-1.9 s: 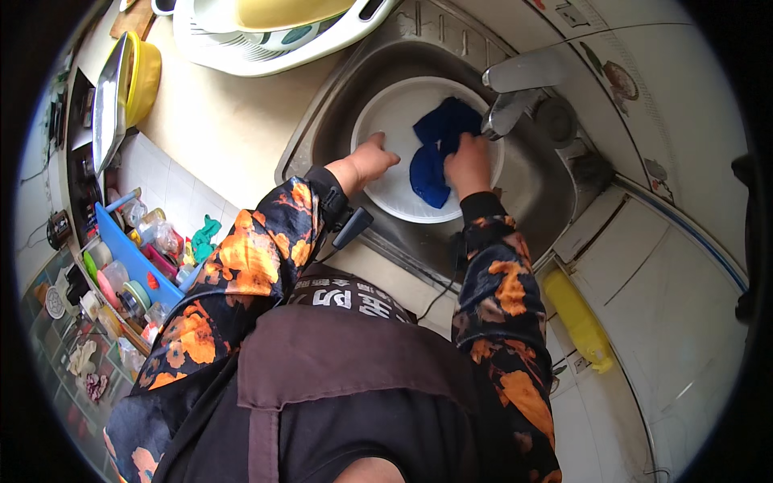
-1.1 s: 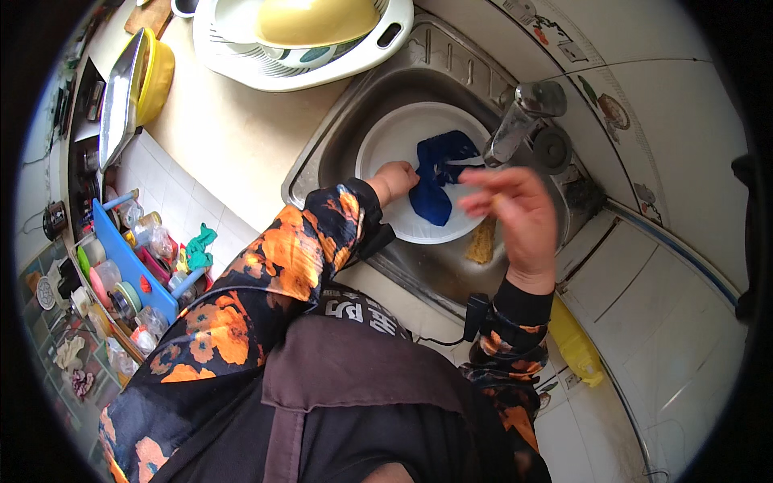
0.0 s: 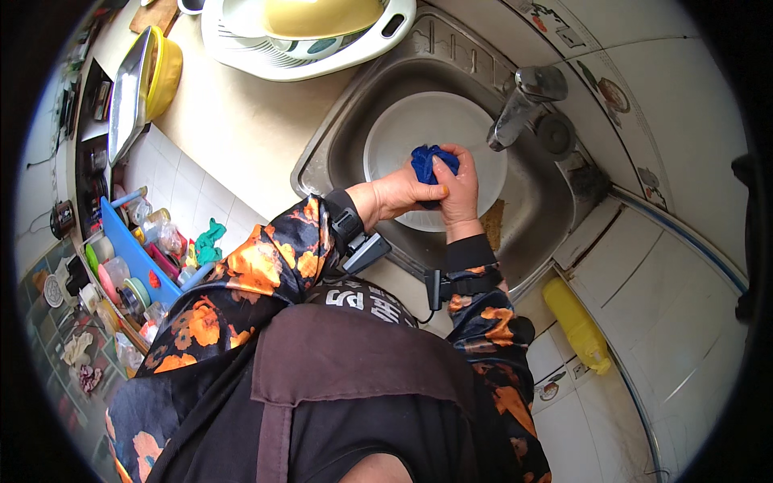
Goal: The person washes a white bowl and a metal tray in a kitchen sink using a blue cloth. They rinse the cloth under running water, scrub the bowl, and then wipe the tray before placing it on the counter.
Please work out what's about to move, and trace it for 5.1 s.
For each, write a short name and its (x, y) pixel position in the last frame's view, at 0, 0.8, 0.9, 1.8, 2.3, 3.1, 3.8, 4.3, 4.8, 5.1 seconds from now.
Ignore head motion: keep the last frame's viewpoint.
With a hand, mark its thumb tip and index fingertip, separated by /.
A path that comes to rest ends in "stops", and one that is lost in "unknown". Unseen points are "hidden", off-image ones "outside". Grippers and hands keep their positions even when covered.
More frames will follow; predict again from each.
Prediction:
blue cloth: (431, 167) (434, 156) (432, 157) (484, 37) (410, 86) (519, 274) (510, 152) (557, 199) (575, 222) (586, 180)
round metal sink strainer: (554, 133) (554, 133) (554, 133) (554, 133) (554, 133) (554, 133) (554, 133) (554, 133) (557, 145) (500, 188)
chrome faucet lever: (541, 82) (541, 82) (541, 82) (541, 82) (541, 82) (541, 82) (547, 114) (545, 107) stops
left hand: (448, 186)/(451, 175) (439, 200)/(436, 195) (436, 196)/(431, 190) (404, 180)/(411, 164) (378, 157)/(388, 142) (410, 179)/(422, 170) (404, 177)/(415, 169) (439, 197)/(447, 190) (552, 157)/(539, 160) (482, 184)/(476, 188)
right hand: (436, 161)/(441, 147) (422, 155)/(429, 152) (420, 154)/(428, 148) (459, 52)/(480, 29) (413, 96)/(405, 82) (500, 287)/(508, 276) (512, 148)/(520, 112) (573, 194)/(578, 187) (587, 234)/(593, 215) (583, 182)/(606, 180)

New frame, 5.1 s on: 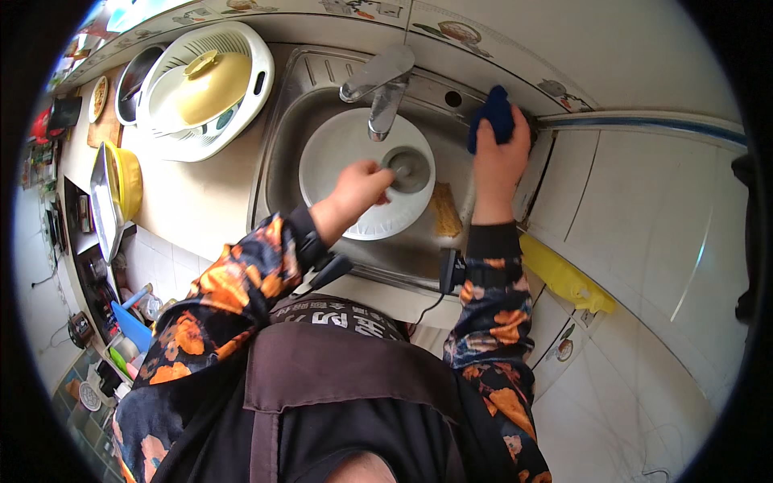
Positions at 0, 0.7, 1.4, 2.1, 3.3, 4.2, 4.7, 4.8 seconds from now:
blue cloth: (492, 118) (422, 120) (445, 92) (421, 92) (410, 90) (369, 177) (369, 167) (352, 170)
round metal sink strainer: (406, 170) (320, 84) (295, 55) stops
left hand: (387, 174)/(386, 181) (314, 100)/(321, 104) (312, 115)/(315, 105) (315, 137)/(320, 128) (305, 156)/(311, 148) (330, 167)/(333, 155) (342, 179)/(336, 160) (347, 180)/(340, 164)
right hand: (486, 122)/(515, 108) (426, 137)/(415, 116) (453, 115)/(443, 100) (433, 101)/(424, 89) (414, 88)/(408, 80) (411, 172)/(417, 159) (393, 171)/(398, 168) (366, 195)/(372, 192)

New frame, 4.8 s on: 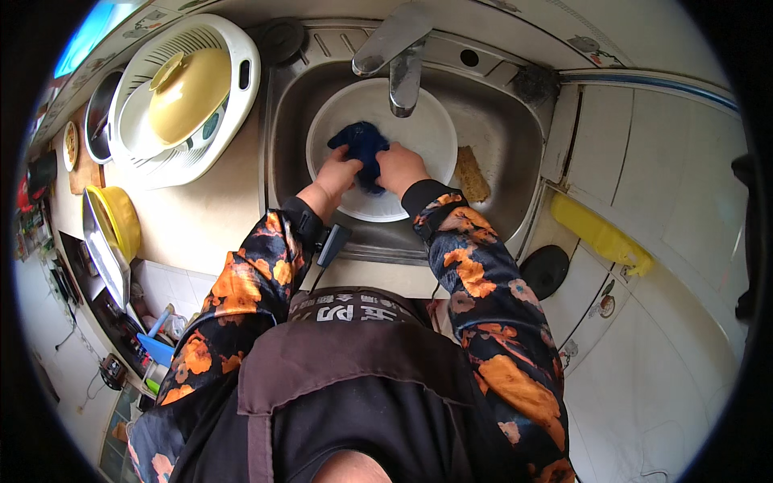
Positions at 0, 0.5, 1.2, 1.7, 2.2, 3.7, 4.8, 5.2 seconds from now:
blue cloth: (362, 150) (350, 164) (377, 147) (368, 163) (374, 143) (373, 130) stops
left hand: (361, 163)/(349, 146) (345, 133)/(358, 142) (355, 153)/(348, 151) (356, 143)/(362, 142) (354, 147)/(347, 149) (338, 110)/(345, 112) (336, 96)/(343, 96) (365, 137)/(369, 128)
right hand: (383, 174)/(388, 169) (329, 184)/(344, 182) (394, 145)/(400, 135) (366, 121)/(374, 129) (409, 129)/(412, 125) (333, 217)/(329, 193) (325, 247)/(338, 235) (398, 113)/(398, 116)

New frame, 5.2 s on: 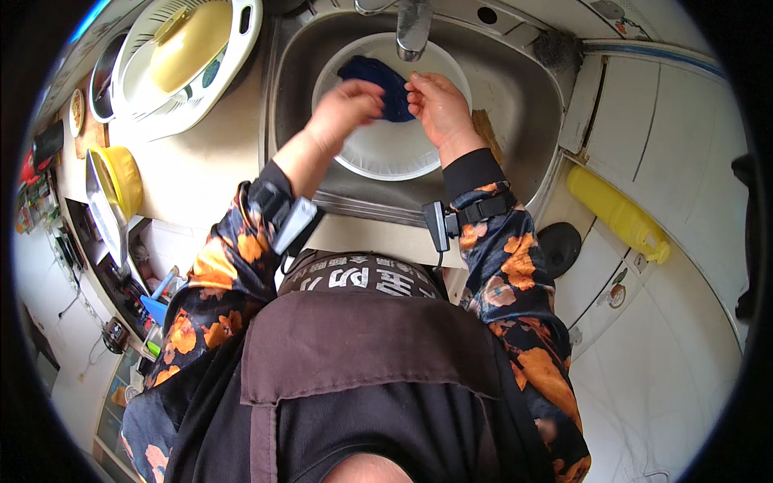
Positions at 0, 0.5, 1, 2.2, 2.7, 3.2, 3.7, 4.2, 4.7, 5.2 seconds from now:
blue cloth: (380, 85) (380, 85) (380, 85) (367, 89) (380, 100) (364, 112) (379, 103) (357, 105) (363, 104) (348, 88)
left hand: (376, 100)/(381, 92) (415, 152)/(422, 171) (424, 180)/(448, 188) (345, 87)/(351, 89) (372, 94)/(374, 104) (369, 97)/(380, 99) (366, 114)/(351, 113) (367, 98)/(375, 103) (361, 114)/(343, 95) (366, 93)/(374, 95)
right hand: (412, 77)/(411, 80) (443, 53)/(441, 55) (447, 48)/(448, 51) (399, 113)/(411, 94) (416, 100)/(416, 92) (369, 82)/(380, 90) (420, 103)/(418, 87) (351, 97)/(365, 103) (403, 115)/(402, 104) (343, 118)/(358, 123)

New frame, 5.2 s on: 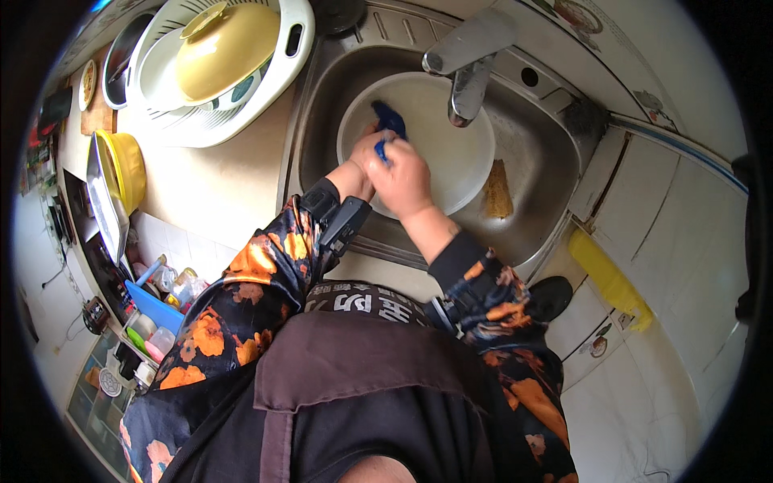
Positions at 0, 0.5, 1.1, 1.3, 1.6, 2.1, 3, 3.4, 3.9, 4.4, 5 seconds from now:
blue cloth: (386, 130) (403, 120) (394, 132) (400, 155) (413, 144) (419, 147) (379, 162) (381, 160) (376, 156) (418, 164) (384, 144)
left hand: (394, 128)/(401, 131) (384, 137)/(368, 128) (390, 122)/(403, 136) (400, 128)/(407, 136) (394, 149)/(397, 118) (376, 125)/(378, 122) (375, 132)/(389, 141) (376, 129)/(389, 136) (373, 127)/(386, 133) (398, 126)/(430, 132) (374, 124)/(409, 126)
right hand: (372, 155)/(385, 161) (417, 159)/(427, 150) (378, 149)/(391, 152) (412, 118)/(419, 124) (435, 156)/(419, 146) (466, 159)/(469, 149) (474, 203)/(478, 190) (634, 294)/(614, 266) (630, 261)/(611, 244) (482, 214)/(481, 180) (350, 184)/(399, 129)

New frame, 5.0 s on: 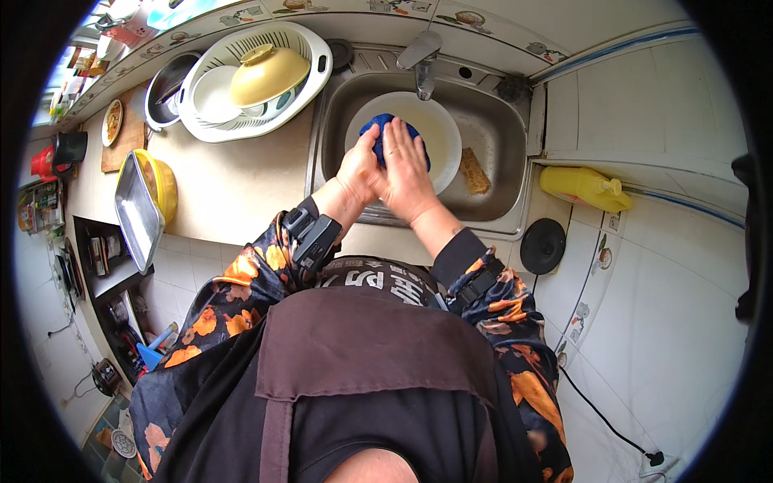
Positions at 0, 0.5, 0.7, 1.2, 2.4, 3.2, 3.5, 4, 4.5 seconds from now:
blue cloth: (386, 138) (386, 145) (398, 166) (398, 156) (408, 160) (400, 139) (396, 146) (414, 152) (406, 161)
left hand: (377, 126)/(402, 127) (367, 121)/(376, 125) (383, 128)/(395, 134) (387, 128)/(399, 137) (393, 130)/(406, 135) (401, 131)/(413, 132) (386, 135)/(395, 137) (402, 144)/(404, 145) (394, 147)/(378, 128)
right hand: (366, 165)/(395, 123) (391, 154)/(398, 138) (386, 143)/(399, 145) (396, 131)/(405, 133) (417, 143)/(401, 127) (389, 158)/(395, 147) (387, 149)/(392, 137) (396, 127)/(404, 127) (414, 151)/(411, 143)

